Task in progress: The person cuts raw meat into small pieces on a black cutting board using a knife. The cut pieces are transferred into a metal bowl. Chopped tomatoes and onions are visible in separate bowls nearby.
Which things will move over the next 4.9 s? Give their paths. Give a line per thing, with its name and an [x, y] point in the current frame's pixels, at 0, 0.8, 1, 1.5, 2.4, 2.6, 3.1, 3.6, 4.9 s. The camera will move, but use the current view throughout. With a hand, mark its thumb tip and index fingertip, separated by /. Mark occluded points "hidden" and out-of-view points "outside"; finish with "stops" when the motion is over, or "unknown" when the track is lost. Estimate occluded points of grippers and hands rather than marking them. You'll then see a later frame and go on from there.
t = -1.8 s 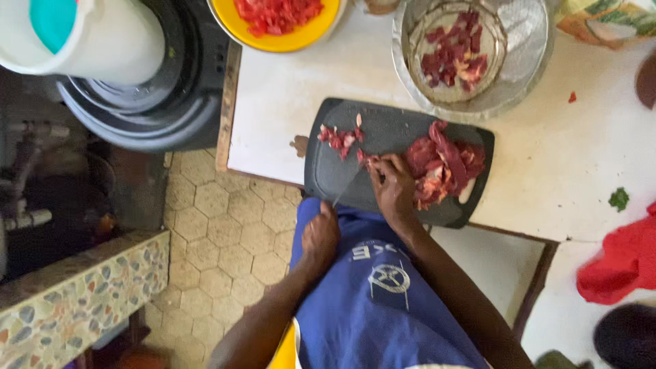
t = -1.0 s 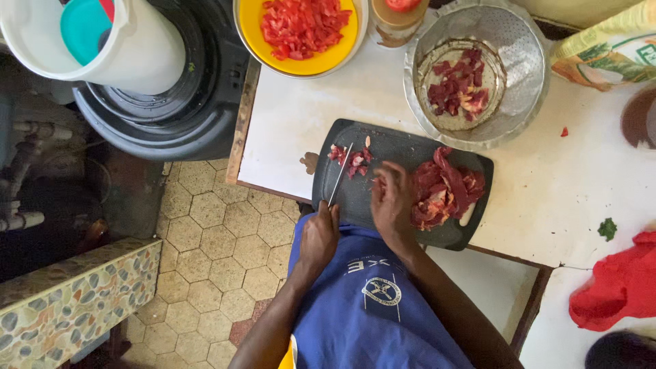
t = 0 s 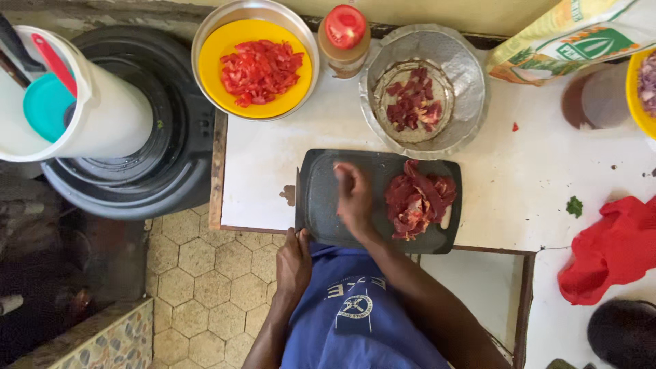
small kitchen knife: [297, 208] [300, 212] [298, 209] [306, 211] [332, 216] [319, 208] [329, 211] [322, 215] [337, 212]
small piece of raw meat: [355, 205] [346, 207] [346, 196] [359, 204] [344, 201] stops
left hand: [306, 231]/[300, 234] [305, 234]/[303, 241] [304, 231]/[301, 237] [312, 234]/[310, 241] [331, 236]/[327, 240] [322, 231]/[314, 234] [329, 229]/[324, 238] [323, 238]/[319, 242] [335, 231]/[325, 230]
right hand: [338, 172]/[333, 166] [333, 215]/[335, 208] [348, 198]/[338, 195] [357, 199]/[357, 189] [340, 203]/[339, 193] [342, 201]/[344, 196] [349, 202]/[354, 199] [347, 203]/[340, 189] [345, 201]/[345, 196]

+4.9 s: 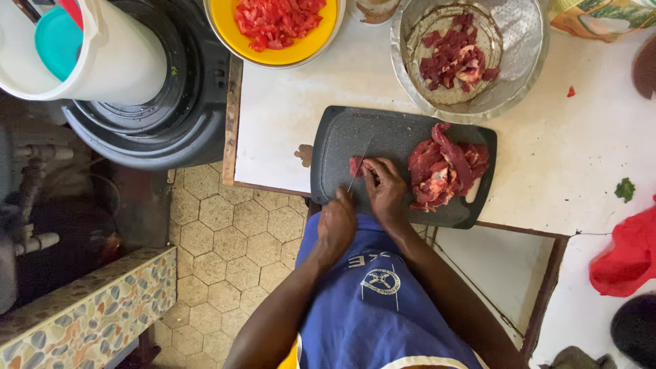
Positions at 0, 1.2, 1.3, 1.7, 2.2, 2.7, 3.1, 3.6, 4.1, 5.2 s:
small kitchen knife: [355, 178] [356, 186] [359, 180] [367, 175] [357, 188] [358, 192] [368, 172] [353, 186] [368, 179] [357, 194]
small piece of raw meat: [359, 166] [371, 165] [371, 165] [372, 165] [371, 165] [371, 169] stops
left hand: [350, 199]/[340, 196] [354, 211]/[354, 194] [352, 217]/[355, 185] [355, 217]/[365, 184] [342, 226]/[357, 193] [339, 237]/[355, 199] [353, 210]/[368, 176] [340, 229]/[353, 191] [354, 217]/[369, 184] [338, 236]/[354, 202]
right hand: [363, 167]/[363, 161] [374, 170]/[374, 163] [375, 170]/[376, 164] [376, 169]/[377, 165] [381, 173]/[376, 166] [379, 173]/[377, 167] [381, 176]/[377, 171] [383, 177]/[378, 170] [384, 176]/[380, 169] [383, 169]/[383, 167]

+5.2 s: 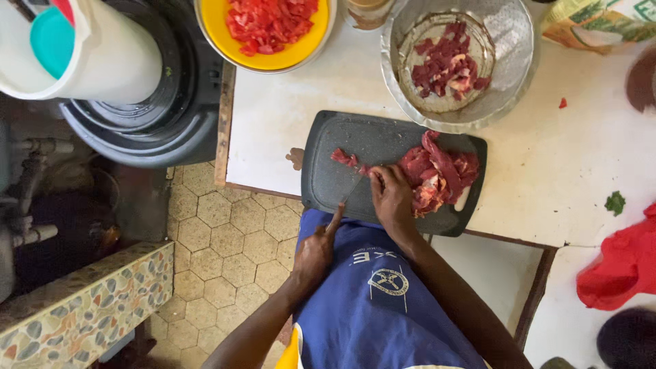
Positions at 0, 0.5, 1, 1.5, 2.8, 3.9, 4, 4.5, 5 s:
small kitchen knife: [346, 198] [357, 183] [341, 196] [339, 185] [322, 166] [319, 163] [318, 162] [335, 163] [322, 181]
small piece of raw meat: [365, 171] [366, 169] [370, 173] [361, 163] [337, 156] stops
left hand: [326, 239]/[343, 206] [336, 218]/[356, 187] [319, 236]/[339, 204] [331, 222]/[336, 192] [322, 202]/[322, 172] [316, 195]/[320, 167] [314, 196]/[318, 167] [324, 201]/[333, 169] [317, 225]/[321, 188]
right hand: [372, 174]/[372, 171] [371, 179]/[370, 175] [372, 176]/[373, 172] [354, 171]/[363, 159] [339, 163]/[342, 154] [333, 158]/[336, 153] [339, 161]/[339, 157] [342, 159]/[341, 157] [351, 166]/[345, 157]

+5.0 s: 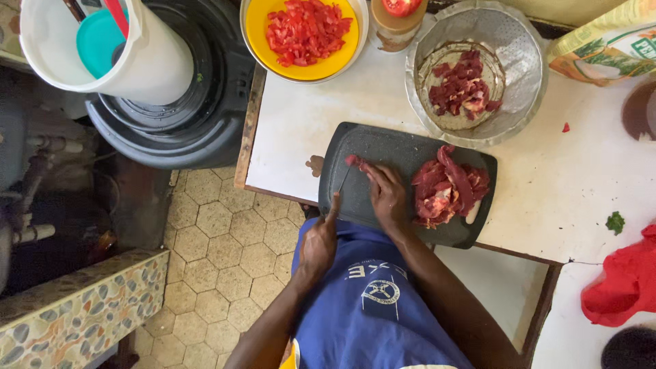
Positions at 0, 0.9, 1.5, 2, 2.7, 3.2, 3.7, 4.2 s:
small kitchen knife: [339, 190] [343, 199] [325, 197] [318, 174] [309, 168] [347, 183] [344, 177] [347, 172]
long strip of raw meat: [457, 173] [457, 173] [457, 173] [457, 173] [460, 167] [370, 169] [366, 165] [360, 160]
left hand: [333, 232]/[338, 196] [331, 240]/[341, 209] [331, 232]/[322, 206] [317, 212]/[312, 185] [302, 203]/[301, 177] [338, 217]/[346, 190] [340, 219]/[345, 182] [336, 210]/[346, 177]
right hand: [370, 175]/[365, 167] [374, 173]/[370, 171] [359, 171]/[357, 171] [472, 142]/[474, 153] [461, 179]/[464, 164] [364, 173]/[366, 170] [363, 168]/[366, 161] [359, 162]/[358, 156]

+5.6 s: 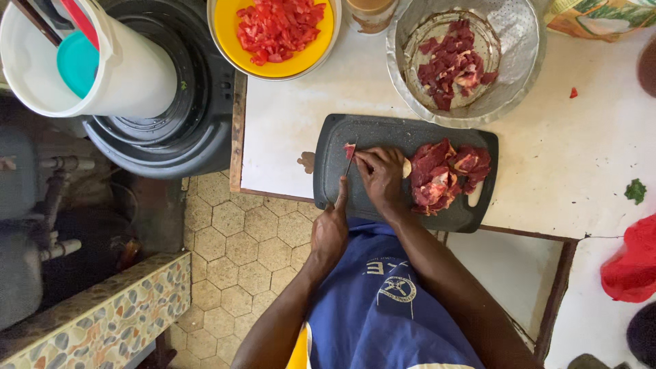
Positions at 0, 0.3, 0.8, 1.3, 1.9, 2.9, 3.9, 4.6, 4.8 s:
small kitchen knife: [345, 173] [351, 163] [343, 181] [346, 177] [342, 173] [357, 174] [359, 178] [362, 177] [361, 187]
long strip of raw meat: [358, 155] [357, 157] [360, 159] [359, 159] [367, 165] [363, 159] [367, 162] stops
left hand: [337, 214]/[344, 180] [342, 204]/[351, 169] [338, 218]/[344, 186] [336, 219]/[346, 182] [336, 213]/[343, 178] [350, 222]/[357, 181] [356, 217]/[360, 184] [358, 219]/[363, 182] [358, 231]/[363, 192]
right hand: [356, 158]/[354, 155] [357, 159]/[357, 157] [364, 161]/[360, 159] [358, 162]/[357, 157] [365, 168]/[364, 150] [366, 159]/[366, 160] stops

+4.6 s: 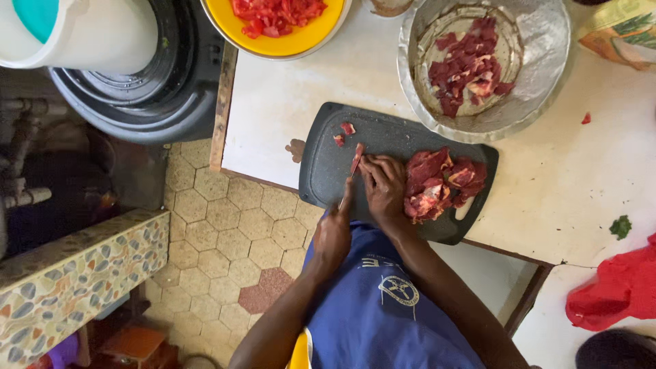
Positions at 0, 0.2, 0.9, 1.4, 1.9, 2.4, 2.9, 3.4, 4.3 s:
small kitchen knife: [351, 175] [349, 185] [341, 177] [335, 198] [351, 185] [354, 175] [340, 187] [345, 175] [361, 175]
left hand: [340, 219]/[351, 181] [339, 230]/[349, 191] [332, 218]/[339, 184] [319, 240]/[335, 206] [335, 223]/[351, 191] [335, 207]/[355, 176] [317, 223]/[339, 191] [343, 209]/[344, 181] [357, 220]/[361, 183]
right hand: [359, 164]/[361, 157] [360, 162]/[361, 158] [364, 172]/[364, 159] [362, 169]/[362, 161] [367, 168]/[365, 162] [366, 165]/[366, 160] [367, 162]/[367, 163] [368, 167]/[367, 159] [371, 170]/[371, 163]

